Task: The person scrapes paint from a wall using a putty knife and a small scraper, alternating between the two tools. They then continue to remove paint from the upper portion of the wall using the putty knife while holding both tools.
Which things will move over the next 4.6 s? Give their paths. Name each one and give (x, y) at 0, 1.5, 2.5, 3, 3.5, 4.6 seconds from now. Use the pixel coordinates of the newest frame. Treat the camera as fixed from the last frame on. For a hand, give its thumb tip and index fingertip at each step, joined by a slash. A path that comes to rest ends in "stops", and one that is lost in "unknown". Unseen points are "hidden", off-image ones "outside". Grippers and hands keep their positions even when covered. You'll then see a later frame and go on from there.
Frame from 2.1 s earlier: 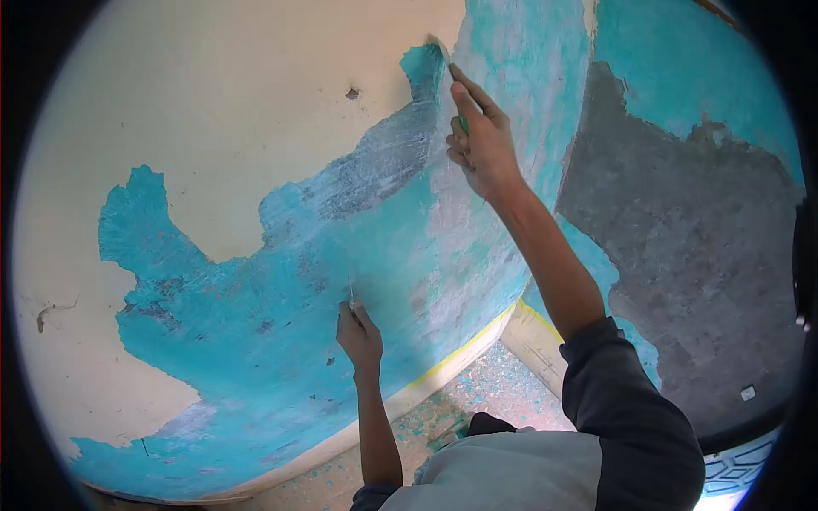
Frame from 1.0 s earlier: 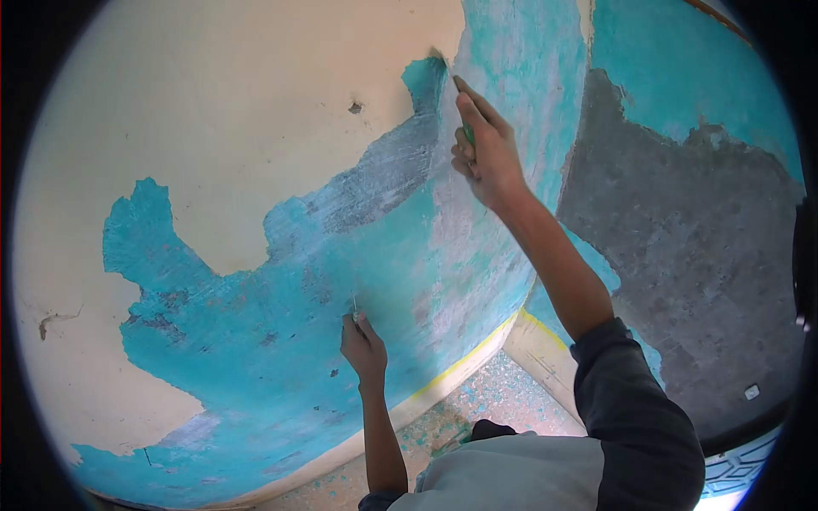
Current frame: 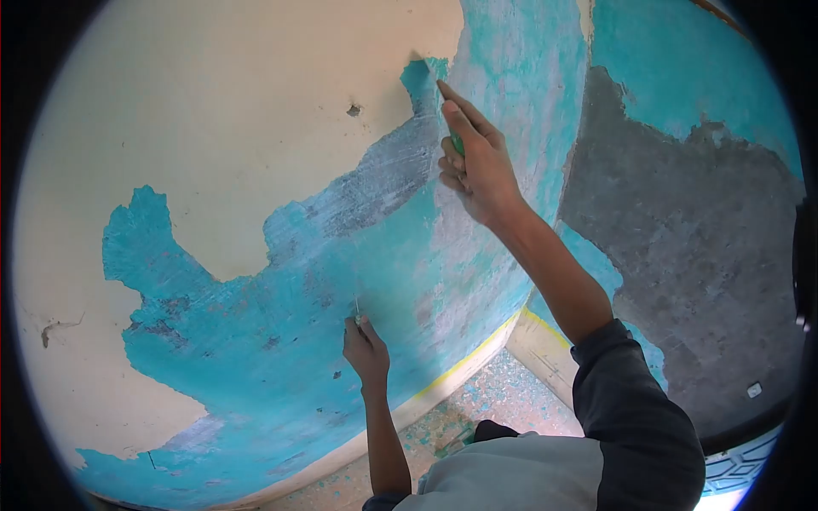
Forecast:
green-handled putty knife: (445, 105) (450, 101) (477, 113) (482, 103) (486, 103) (479, 106)
right hand: (449, 102)/(437, 90) (458, 95)/(448, 84) (479, 128)/(476, 108) (489, 115)/(483, 101) (490, 116)/(485, 102) (482, 117)/(477, 100)

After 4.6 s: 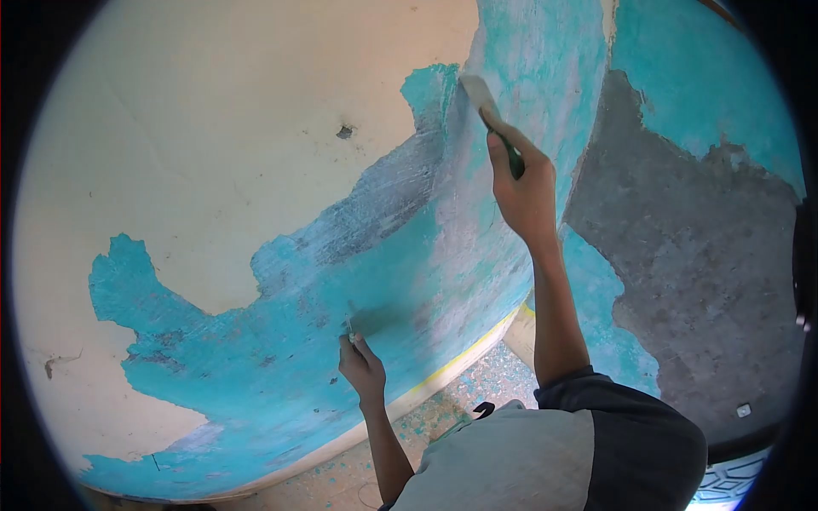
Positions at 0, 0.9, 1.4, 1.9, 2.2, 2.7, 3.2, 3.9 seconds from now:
green-handled putty knife: (492, 124) (489, 115) (493, 101) (495, 115) (493, 111) (490, 121) (485, 116) (477, 128)
right hand: (495, 138)/(490, 116) (492, 135)/(487, 114) (494, 115)/(491, 93) (498, 128)/(493, 105) (497, 130)/(495, 112) (492, 136)/(486, 114) (489, 131)/(480, 111) (478, 146)/(472, 120)

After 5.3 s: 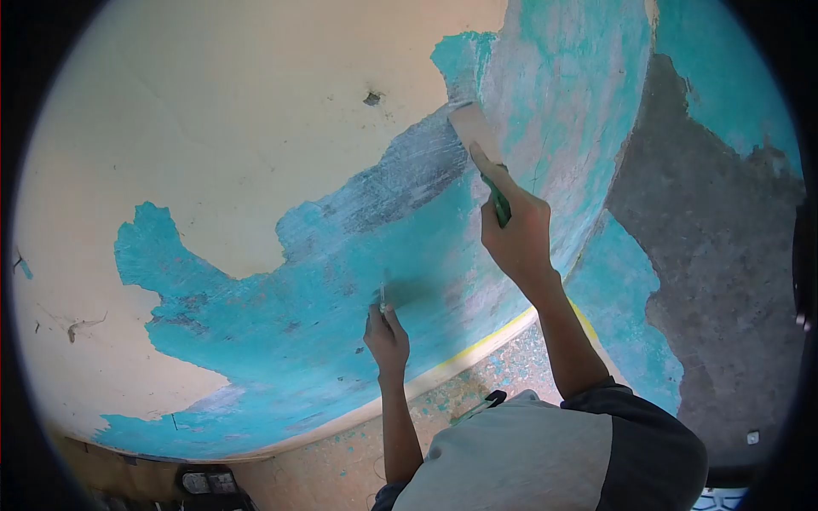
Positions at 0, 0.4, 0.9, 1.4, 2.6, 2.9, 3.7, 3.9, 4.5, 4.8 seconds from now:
green-handled putty knife: (484, 166) (485, 171) (481, 153) (490, 155) (473, 225) (464, 294) (484, 96) (503, 86) (540, 85) (551, 89)
right hand: (498, 202)/(477, 152) (498, 205)/(478, 154) (490, 193)/(477, 147) (500, 195)/(488, 151) (473, 251)/(473, 219) (469, 312)/(467, 278) (495, 114)/(476, 74) (518, 103)/(497, 66) (546, 99)/(531, 61) (565, 106)/(554, 74)

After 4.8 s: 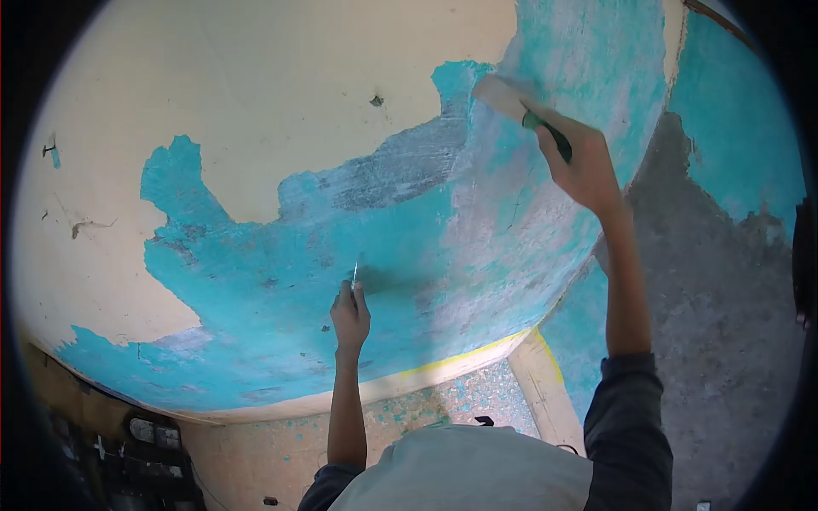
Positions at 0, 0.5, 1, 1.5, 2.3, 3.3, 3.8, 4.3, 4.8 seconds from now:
green-handled putty knife: (527, 116) (533, 70) (492, 132) (495, 254) (478, 87) (478, 68) (494, 75) (528, 75) (522, 72)
right hand: (536, 132)/(532, 104) (586, 94)/(567, 89) (546, 125)/(530, 142) (532, 214)/(520, 217) (541, 44)/(536, 86) (510, 10)/(526, 60) (534, 31)/(541, 74) (591, 55)/(579, 91) (584, 57)/(574, 92)

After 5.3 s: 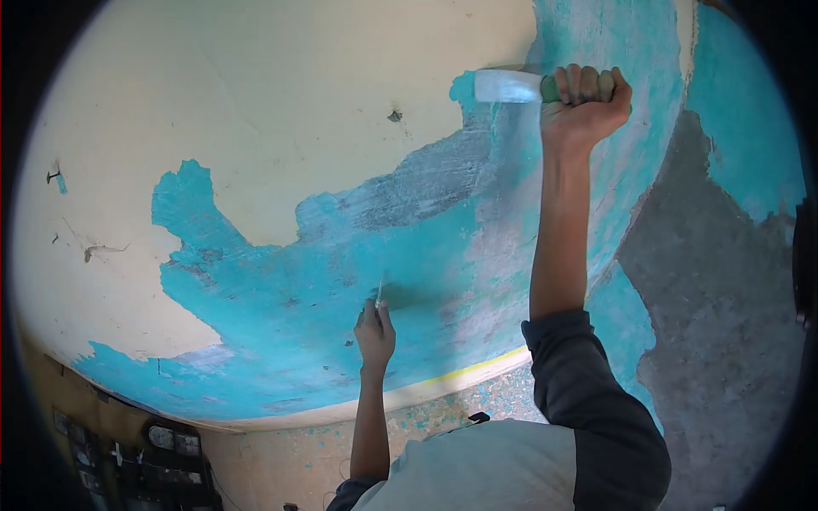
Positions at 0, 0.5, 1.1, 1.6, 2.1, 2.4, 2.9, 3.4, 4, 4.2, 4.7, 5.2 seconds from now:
green-handled putty knife: (548, 88) (529, 87) (525, 87) (539, 82) (545, 79) (543, 80) (545, 82) (547, 80) (511, 97) (525, 89) (536, 75) (530, 67)
right hand: (615, 71)/(602, 106) (598, 65)/(589, 99) (595, 56)/(590, 96) (600, 57)/(593, 93) (617, 58)/(602, 93) (610, 62)/(598, 97) (612, 65)/(600, 98) (614, 58)/(604, 92) (558, 55)/(565, 95) (598, 56)/(588, 95) (606, 47)/(600, 85) (595, 28)/(592, 69)

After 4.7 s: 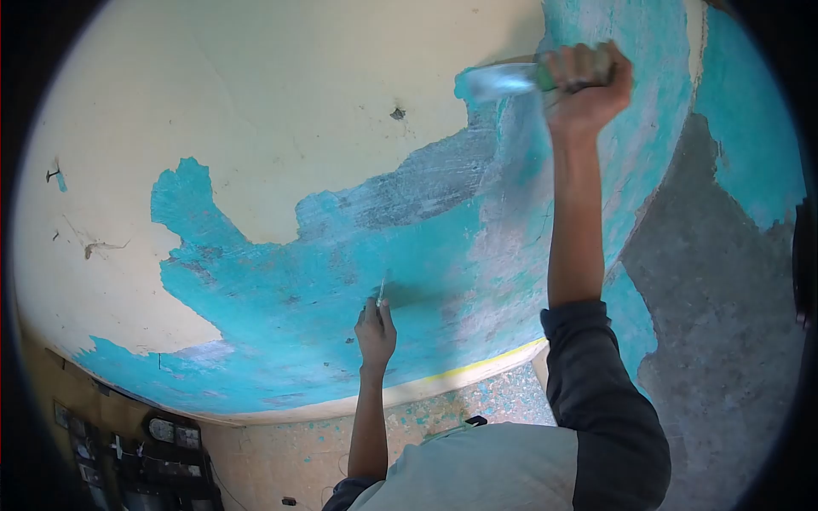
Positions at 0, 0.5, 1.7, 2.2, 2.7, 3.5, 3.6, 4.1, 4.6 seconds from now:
green-handled putty knife: (544, 74) (538, 66) (540, 89) (533, 85) (493, 248) (470, 361) (462, 366) (436, 366) (438, 364)
small metal scraper: (380, 300) (380, 300) (379, 300) (379, 301) (378, 299) (434, 373) (438, 362) (422, 352) (425, 343)
left hand: (383, 301)/(382, 303) (383, 302)/(382, 297) (381, 304)/(379, 300) (383, 304)/(382, 300) (382, 302)/(381, 305) (442, 364)/(446, 367) (440, 366)/(448, 368) (415, 358)/(427, 348) (418, 351)/(433, 343)
right hand: (617, 47)/(610, 86) (606, 27)/(602, 69) (612, 65)/(598, 101) (604, 63)/(590, 93) (547, 211)/(537, 246) (514, 336)/(497, 352) (506, 341)/(486, 355) (471, 365)/(452, 355) (471, 366)/(447, 358)

